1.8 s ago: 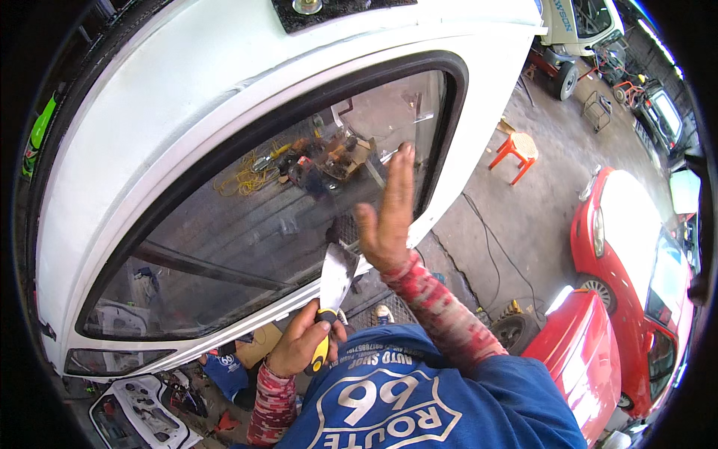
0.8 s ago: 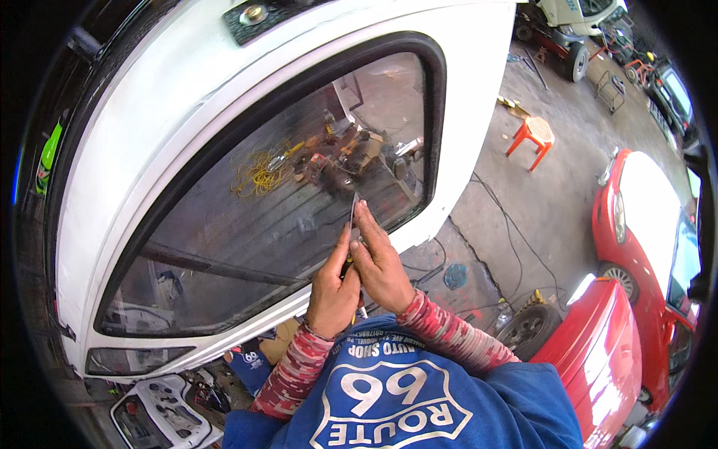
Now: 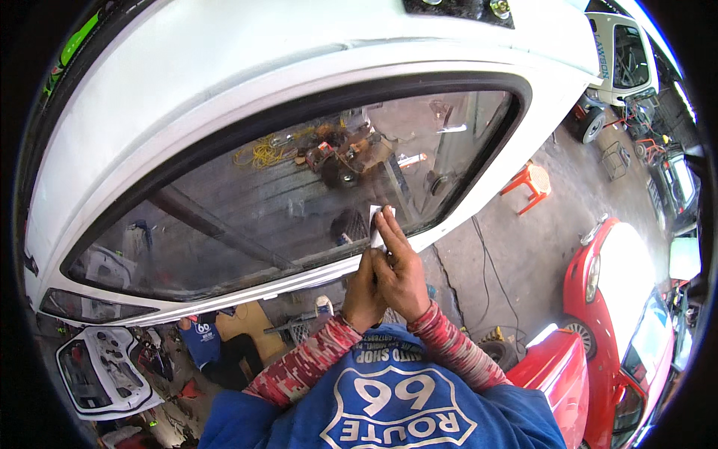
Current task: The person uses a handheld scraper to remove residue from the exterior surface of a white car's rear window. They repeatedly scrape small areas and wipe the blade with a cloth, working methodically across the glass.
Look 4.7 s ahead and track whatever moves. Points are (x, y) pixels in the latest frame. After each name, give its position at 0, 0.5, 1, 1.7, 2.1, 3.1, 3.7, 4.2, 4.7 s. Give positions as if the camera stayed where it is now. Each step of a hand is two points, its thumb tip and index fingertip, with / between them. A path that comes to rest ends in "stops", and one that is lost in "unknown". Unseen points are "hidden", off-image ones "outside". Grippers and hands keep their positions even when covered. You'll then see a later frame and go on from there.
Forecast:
left hand: (390, 272)/(380, 249) (383, 259)/(378, 252) (370, 264)/(368, 251) (372, 264)/(372, 250) (379, 265)/(370, 247) (374, 249)/(374, 240) stops
right hand: (377, 255)/(381, 213) (388, 215)/(376, 218) (375, 213)/(368, 215) stops

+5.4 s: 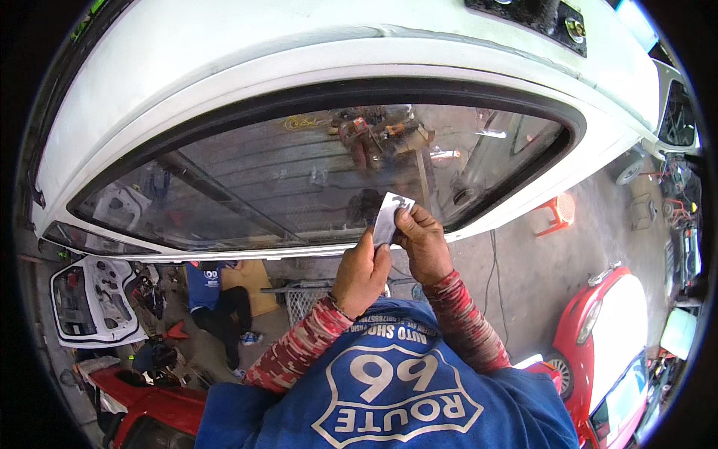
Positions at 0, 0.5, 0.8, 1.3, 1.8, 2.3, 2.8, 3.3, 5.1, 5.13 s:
metal scraper with yellow and black handle: (383, 236) (380, 237) (378, 236) (387, 245) (346, 285) (302, 275) (374, 256) (400, 255) stops
left hand: (387, 249)/(381, 233) (387, 247)/(379, 225) (388, 245)/(380, 221) (386, 263)/(384, 235) (333, 299)/(352, 277) (294, 288)/(313, 261) (372, 259)/(385, 237) (391, 285)/(410, 241) (387, 283)/(401, 245) (385, 285)/(401, 246)
right hand: (401, 209)/(390, 207) (403, 210)/(389, 208) (400, 210)/(389, 215) (413, 218)/(399, 228) (423, 224)/(444, 198) (361, 248)/(381, 231) (386, 242)/(406, 215) (417, 246)/(437, 215) (403, 250)/(430, 217) (403, 250)/(436, 215)

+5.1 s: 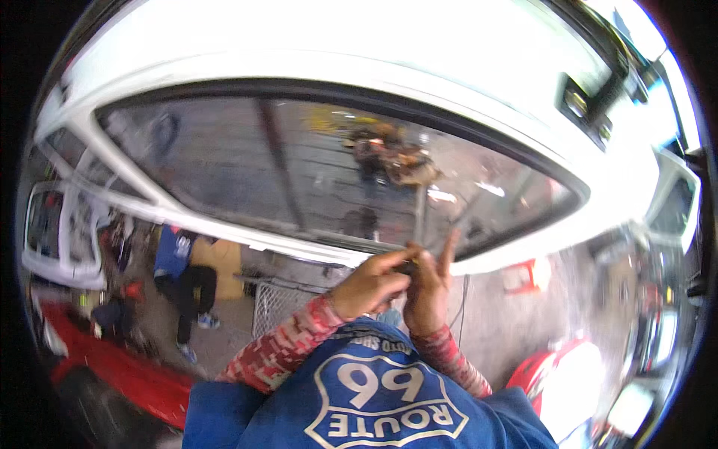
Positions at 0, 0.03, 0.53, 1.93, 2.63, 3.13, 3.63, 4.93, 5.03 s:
metal scraper with yellow and black handle: (408, 265) (412, 262) (407, 242) (423, 235) (449, 234) (429, 234) (388, 244) (400, 241) (424, 242)
left hand: (404, 279)/(420, 250) (403, 280)/(421, 251) (397, 262)/(410, 237) (410, 261)/(424, 236) (430, 259)/(442, 236) (421, 253)/(430, 232) (370, 276)/(381, 241) (399, 267)/(409, 235) (410, 267)/(423, 236)
right hand: (418, 256)/(444, 235) (419, 256)/(449, 235) (412, 239)/(443, 215) (416, 237)/(451, 208) (444, 230)/(476, 210) (434, 233)/(464, 208) (384, 248)/(427, 221) (400, 240)/(434, 214) (424, 244)/(453, 222)

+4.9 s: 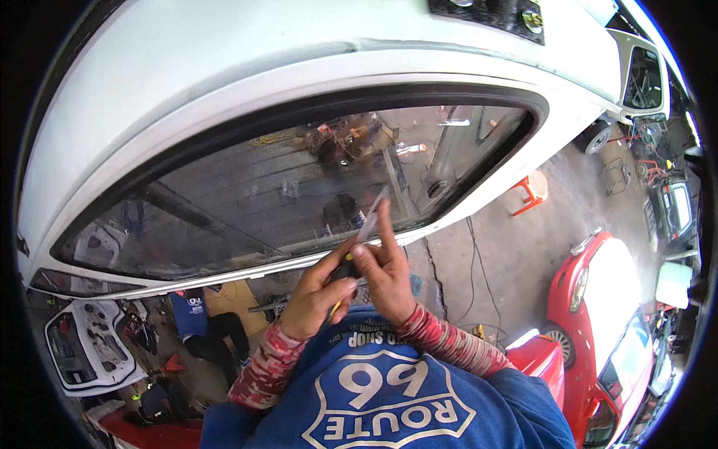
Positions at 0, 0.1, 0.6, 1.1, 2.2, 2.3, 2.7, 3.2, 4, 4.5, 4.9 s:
metal scraper with yellow and black handle: (356, 247) (381, 237) (310, 294) (294, 298) (299, 277) (310, 277) (326, 288) (341, 262) (358, 253) (365, 251) (373, 250)
left hand: (360, 279)/(364, 236) (372, 274)/(378, 231) (303, 315)/(312, 293) (287, 322)/(297, 301) (295, 303)/(303, 276) (303, 302)/(310, 281) (315, 314)/(332, 288) (333, 284)/(341, 250) (357, 277)/(357, 248) (363, 280)/(358, 248) (371, 287)/(368, 248)
right hand: (356, 245)/(384, 200) (382, 239)/(407, 200) (380, 206)/(415, 170) (364, 247)/(391, 217) (354, 253)/(361, 236) (368, 250)/(365, 241) (375, 251)/(367, 250) (352, 257)/(366, 231) (359, 249)/(374, 213) (363, 256)/(372, 216) (370, 252)/(379, 212)

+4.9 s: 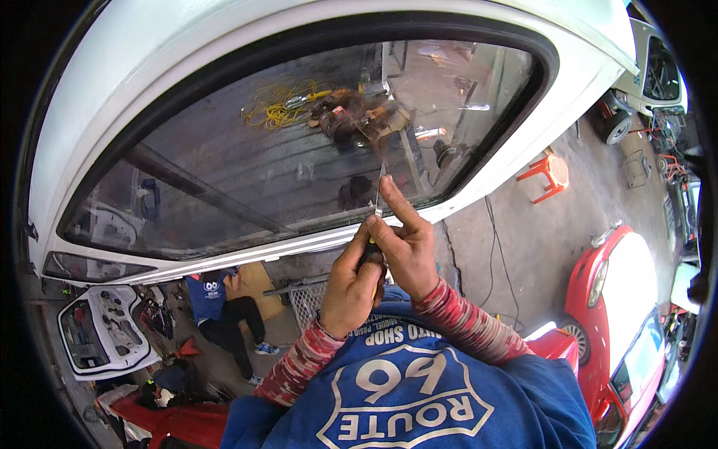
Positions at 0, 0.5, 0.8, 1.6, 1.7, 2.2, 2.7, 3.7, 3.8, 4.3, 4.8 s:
left hand: (374, 260)/(372, 218) (373, 252)/(373, 215) (368, 250)/(368, 214) (385, 244)/(386, 232) (388, 236)/(388, 230) (381, 230)/(383, 222) (379, 234)/(375, 230) (382, 233)/(379, 227) (384, 233)/(380, 226) (383, 233)/(377, 221) (384, 235)/(376, 235)
right hand: (373, 221)/(384, 180) (369, 229)/(377, 183) (368, 228)/(378, 180) (397, 200)/(391, 195) (395, 191)/(384, 195) (387, 176)/(376, 180) stops

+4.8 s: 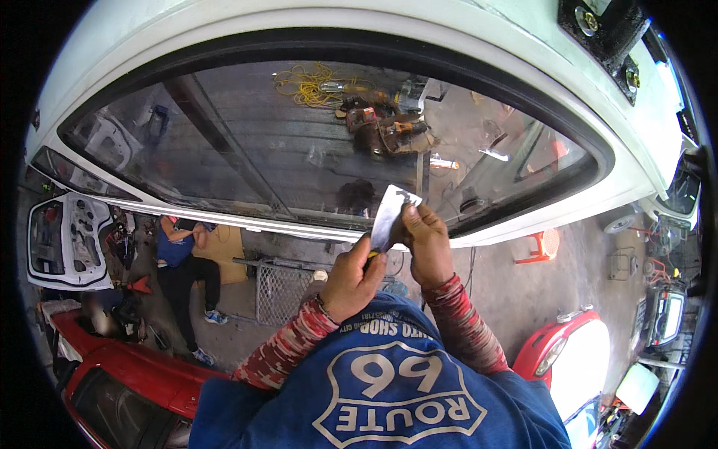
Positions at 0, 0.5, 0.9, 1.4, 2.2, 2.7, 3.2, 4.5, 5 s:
metal scraper with yellow and black handle: (383, 237) (386, 231) (404, 217) (422, 217) (425, 208) (435, 206) (436, 209) (354, 263) (317, 245)
left hand: (387, 258)/(378, 255) (384, 253)/(377, 245) (398, 243)/(405, 222) (429, 243)/(432, 222) (431, 236)/(437, 212) (440, 245)/(447, 215) (444, 241)/(452, 212) (350, 286)/(363, 270) (319, 260)/(333, 227)
right hand: (410, 203)/(394, 205) (416, 201)/(399, 198) (443, 187)/(421, 193) (459, 167)/(439, 183) (461, 149)/(445, 175) (477, 149)/(457, 172) (470, 149)/(449, 156) (499, 196)/(518, 171) (379, 249)/(380, 222)

